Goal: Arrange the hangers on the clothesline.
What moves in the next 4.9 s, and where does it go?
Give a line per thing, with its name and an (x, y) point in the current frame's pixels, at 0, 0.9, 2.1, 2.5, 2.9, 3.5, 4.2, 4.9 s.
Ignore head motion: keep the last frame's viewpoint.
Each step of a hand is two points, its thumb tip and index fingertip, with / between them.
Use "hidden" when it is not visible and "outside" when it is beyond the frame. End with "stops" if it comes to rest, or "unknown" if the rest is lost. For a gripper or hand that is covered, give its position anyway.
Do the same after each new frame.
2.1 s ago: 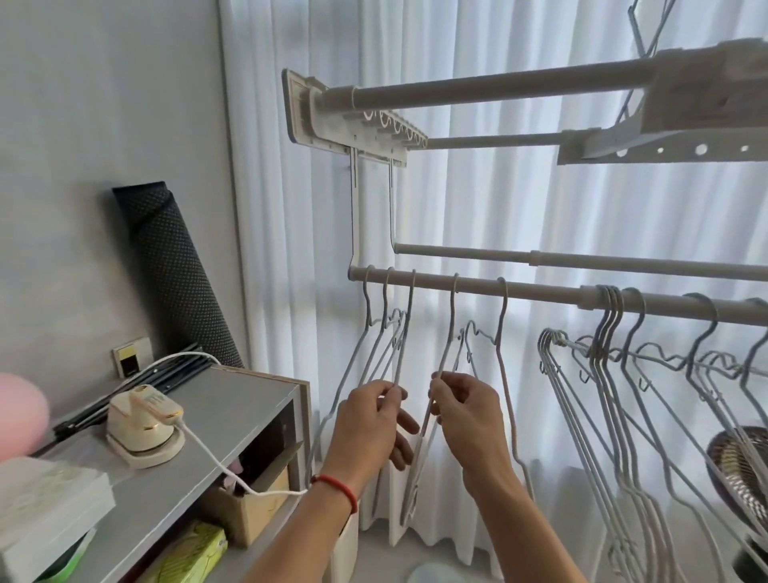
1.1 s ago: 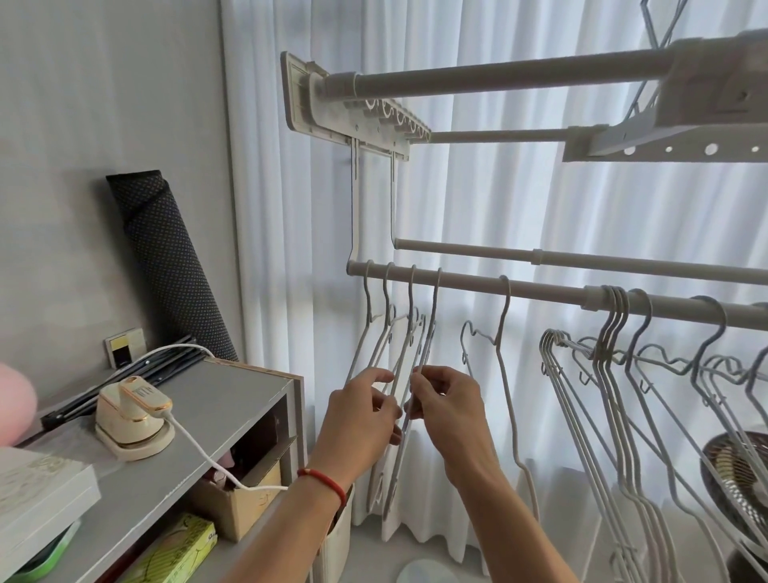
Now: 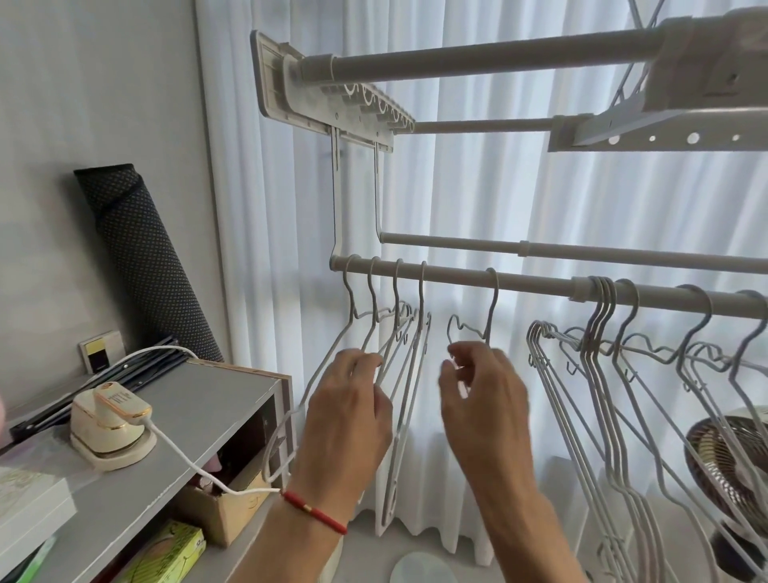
grey metal hanger: (482, 391) (438, 402) (438, 394) (438, 394) (438, 394) (438, 394) (450, 400) (448, 395)
grey metal hanger: (584, 435) (584, 435) (584, 435) (577, 428) (541, 417) (514, 415) (464, 409) (473, 410)
grey metal hanger: (594, 435) (594, 435) (594, 435) (589, 429) (553, 421) (522, 416) (490, 414) (488, 410)
grey metal hanger: (604, 435) (604, 435) (604, 435) (613, 434) (602, 415) stops
left hand: (380, 387)/(386, 361) (400, 370)/(413, 353) (585, 398)/(578, 398) (589, 383)/(595, 407) (556, 377)/(574, 397) (519, 367)/(543, 399) (459, 367)/(463, 378) (474, 362)/(470, 377)
right hand: (445, 359)/(452, 340) (434, 378)/(424, 388) (619, 397)/(650, 378) (595, 401)/(577, 409) (616, 372)/(626, 352) (524, 352)/(526, 386) (493, 362)/(487, 384) (494, 359)/(493, 387)

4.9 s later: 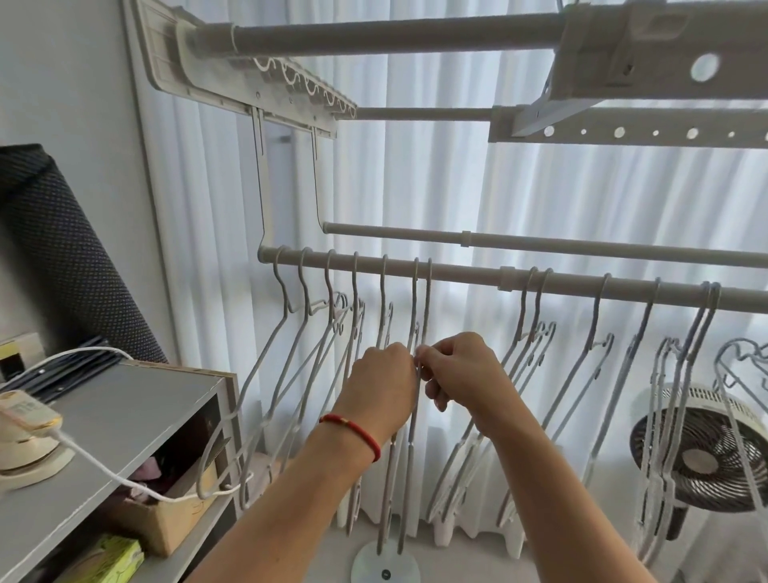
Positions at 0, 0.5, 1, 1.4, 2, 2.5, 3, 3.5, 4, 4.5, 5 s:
grey metal hanger: (414, 403) (422, 402) (428, 402) (433, 404) (439, 408) stops
grey metal hanger: (492, 397) (492, 397) (492, 397) (492, 397) (492, 397) (510, 403) (486, 406) (473, 412) stops
grey metal hanger: (510, 399) (510, 399) (510, 399) (510, 399) (510, 399) (510, 399) (510, 399) (510, 399) (510, 399) (554, 426) (528, 422)
left hand: (404, 354)/(402, 369) (403, 360)/(402, 376) (414, 363)/(398, 360) (410, 366)/(395, 364) (479, 357)/(476, 357) (467, 362)/(464, 360) (459, 361)/(456, 360) (454, 362)/(451, 361) (466, 358)/(465, 352) (493, 365)/(497, 341) (489, 366)/(493, 338)
right hand: (426, 351)/(424, 378) (436, 354)/(429, 378) (441, 353)/(434, 376) (447, 359)/(439, 380) (503, 377)/(530, 373) (504, 366)/(510, 392) (476, 364)/(481, 389) (470, 371)/(478, 399) (480, 363)/(490, 378) (541, 391)/(539, 385) (517, 382)/(512, 374)

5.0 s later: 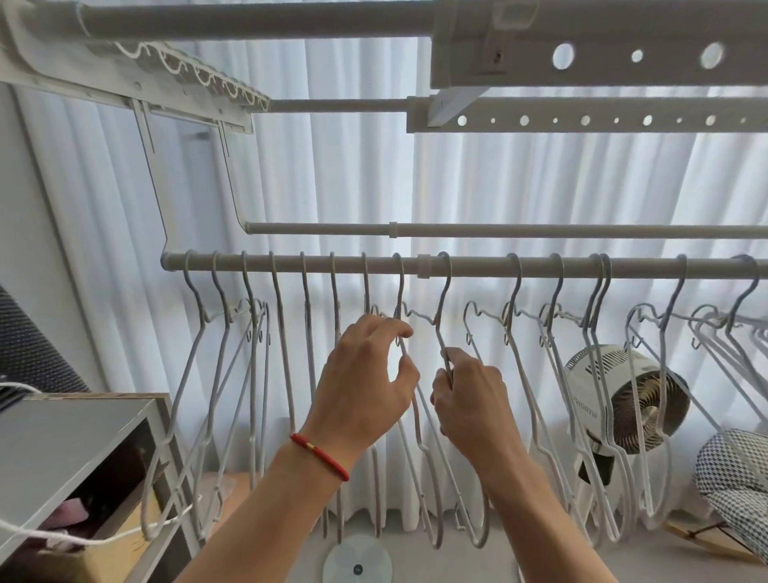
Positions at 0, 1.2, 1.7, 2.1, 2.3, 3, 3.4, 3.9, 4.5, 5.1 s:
grey metal hanger: (514, 399) (514, 399) (514, 404) (488, 401) (484, 403) (479, 411) stops
grey metal hanger: (556, 399) (556, 399) (556, 399) (556, 399) (556, 399) (554, 402) (528, 407) (501, 408) (528, 415) (528, 415)
left hand: (410, 354)/(413, 326) (446, 363)/(458, 337) (475, 382)/(474, 350) (476, 391)/(474, 358) (469, 394)/(470, 361) (490, 396)/(493, 365) (491, 401)/(497, 371) (483, 401)/(484, 367) (492, 397)/(497, 366) (626, 403)/(614, 358)
right hand: (441, 365)/(438, 359) (501, 357)/(500, 338) (508, 390)/(503, 373) (483, 387)/(475, 376) (484, 388)/(477, 383) (588, 375)/(591, 353) (550, 374)/(543, 382) (511, 376)/(511, 388) (519, 367)/(525, 374) (629, 392)/(622, 400)

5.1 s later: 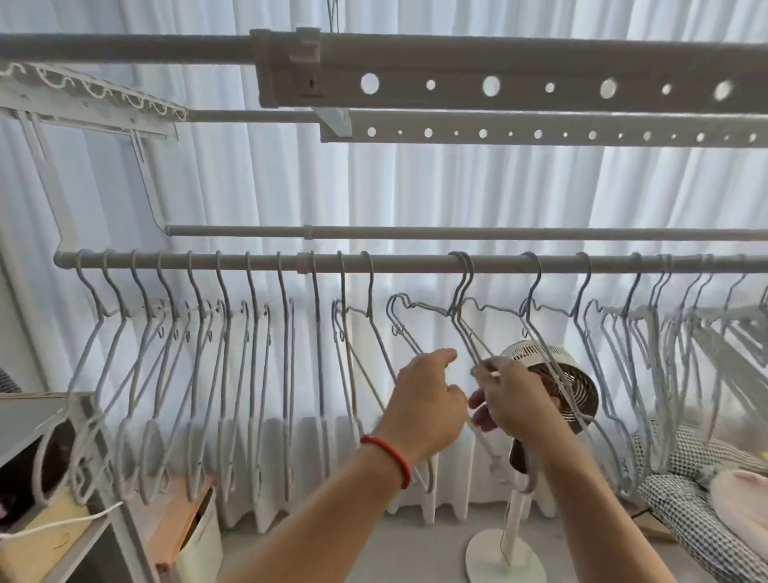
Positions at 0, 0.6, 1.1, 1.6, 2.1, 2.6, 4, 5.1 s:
grey metal hanger: (462, 387) (454, 385) (421, 391) (402, 389) (405, 396) (406, 393) (408, 399) (408, 399)
grey metal hanger: (475, 387) (468, 384) (466, 388) (467, 381) (469, 386) (440, 388) (437, 398) (437, 398)
grey metal hanger: (538, 387) (538, 387) (538, 387) (538, 387) (538, 387) (538, 387) (536, 386) (466, 391)
left hand: (451, 376)/(453, 340) (461, 386)/(474, 394) (433, 387)/(452, 387) (416, 398)/(407, 377) (412, 399)/(403, 378) (412, 401)/(409, 381) (471, 390)/(474, 361) (480, 420)/(494, 397)
right hand: (476, 371)/(472, 379) (461, 373)/(445, 374) (461, 372)/(446, 370) (466, 393)/(456, 366) (470, 396)/(459, 370) (442, 393)/(431, 366) (553, 369)/(546, 345) (480, 382)/(468, 366)

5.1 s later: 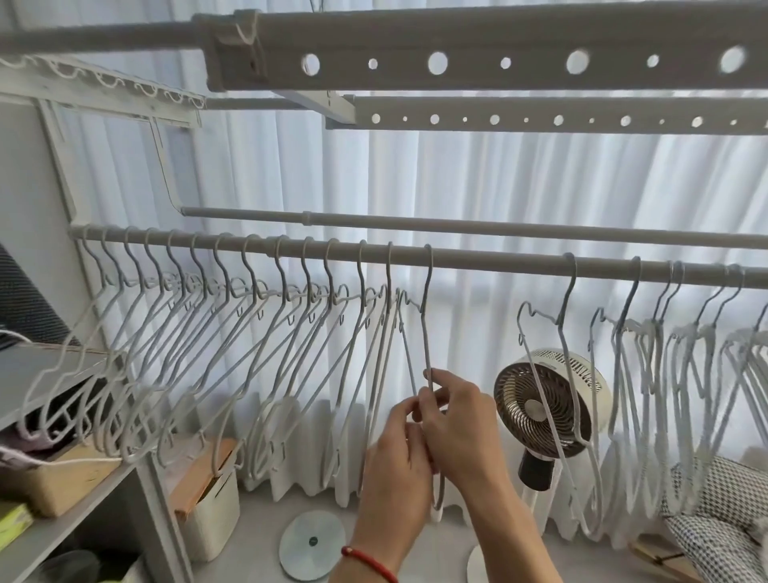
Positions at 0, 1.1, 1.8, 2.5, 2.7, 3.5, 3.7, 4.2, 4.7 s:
grey metal hanger: (560, 403) (560, 403) (560, 403) (560, 403) (560, 403) (488, 399) (470, 397) (449, 396) (445, 394)
left hand: (413, 421)/(433, 399) (398, 429)/(408, 385) (403, 402)/(402, 353) (408, 400)/(408, 354) (445, 387)/(453, 347) (494, 421)/(498, 395) (499, 467)/(473, 403) (457, 468)/(438, 406) (451, 468)/(435, 403)
right hand: (427, 382)/(422, 364) (415, 378)/(419, 362) (421, 387)/(413, 373) (416, 385)/(417, 371) (481, 377)/(477, 361) (486, 380)/(487, 365) (465, 383)/(469, 358) (440, 380)/(449, 348) (436, 377)/(444, 343)

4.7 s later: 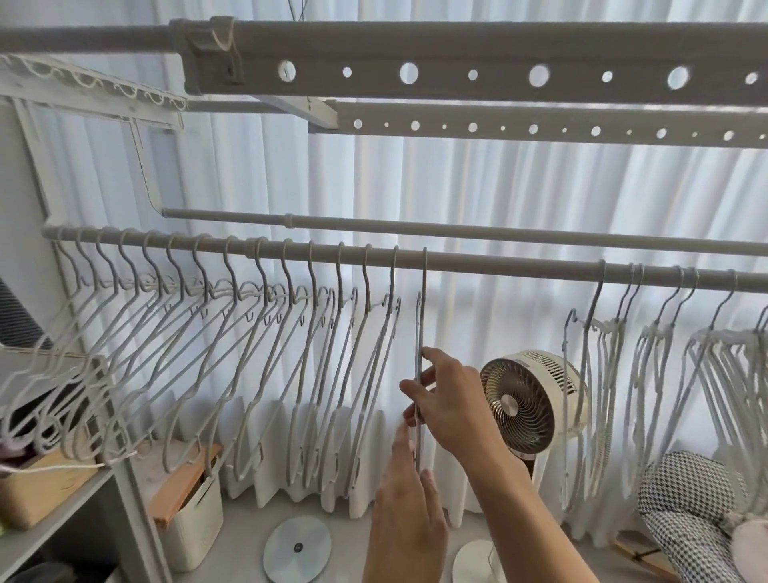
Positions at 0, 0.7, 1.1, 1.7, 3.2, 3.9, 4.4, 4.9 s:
grey metal hanger: (578, 403) (578, 403) (580, 403) (539, 392) (448, 392) (443, 389) stops
white plastic hanger: (599, 403) (599, 403) (599, 403) (599, 403) (599, 403) (599, 403) (595, 410) (495, 397)
white plastic hanger: (607, 403) (607, 403) (607, 403) (607, 403) (607, 403) (607, 403) (611, 412) (545, 398)
left hand: (422, 463)/(408, 400) (469, 412)/(472, 360) (570, 399)/(573, 373) (531, 395)/(522, 348) (464, 400)/(473, 353) (585, 398)/(595, 370) (629, 403)/(639, 424) (527, 389)/(541, 399)
right hand: (410, 375)/(419, 343) (546, 369)/(549, 348) (570, 389)/(583, 368) (543, 388)/(544, 385) (448, 379)/(445, 358) (632, 377)/(631, 353) (650, 400)/(638, 421) (577, 393)/(569, 411)

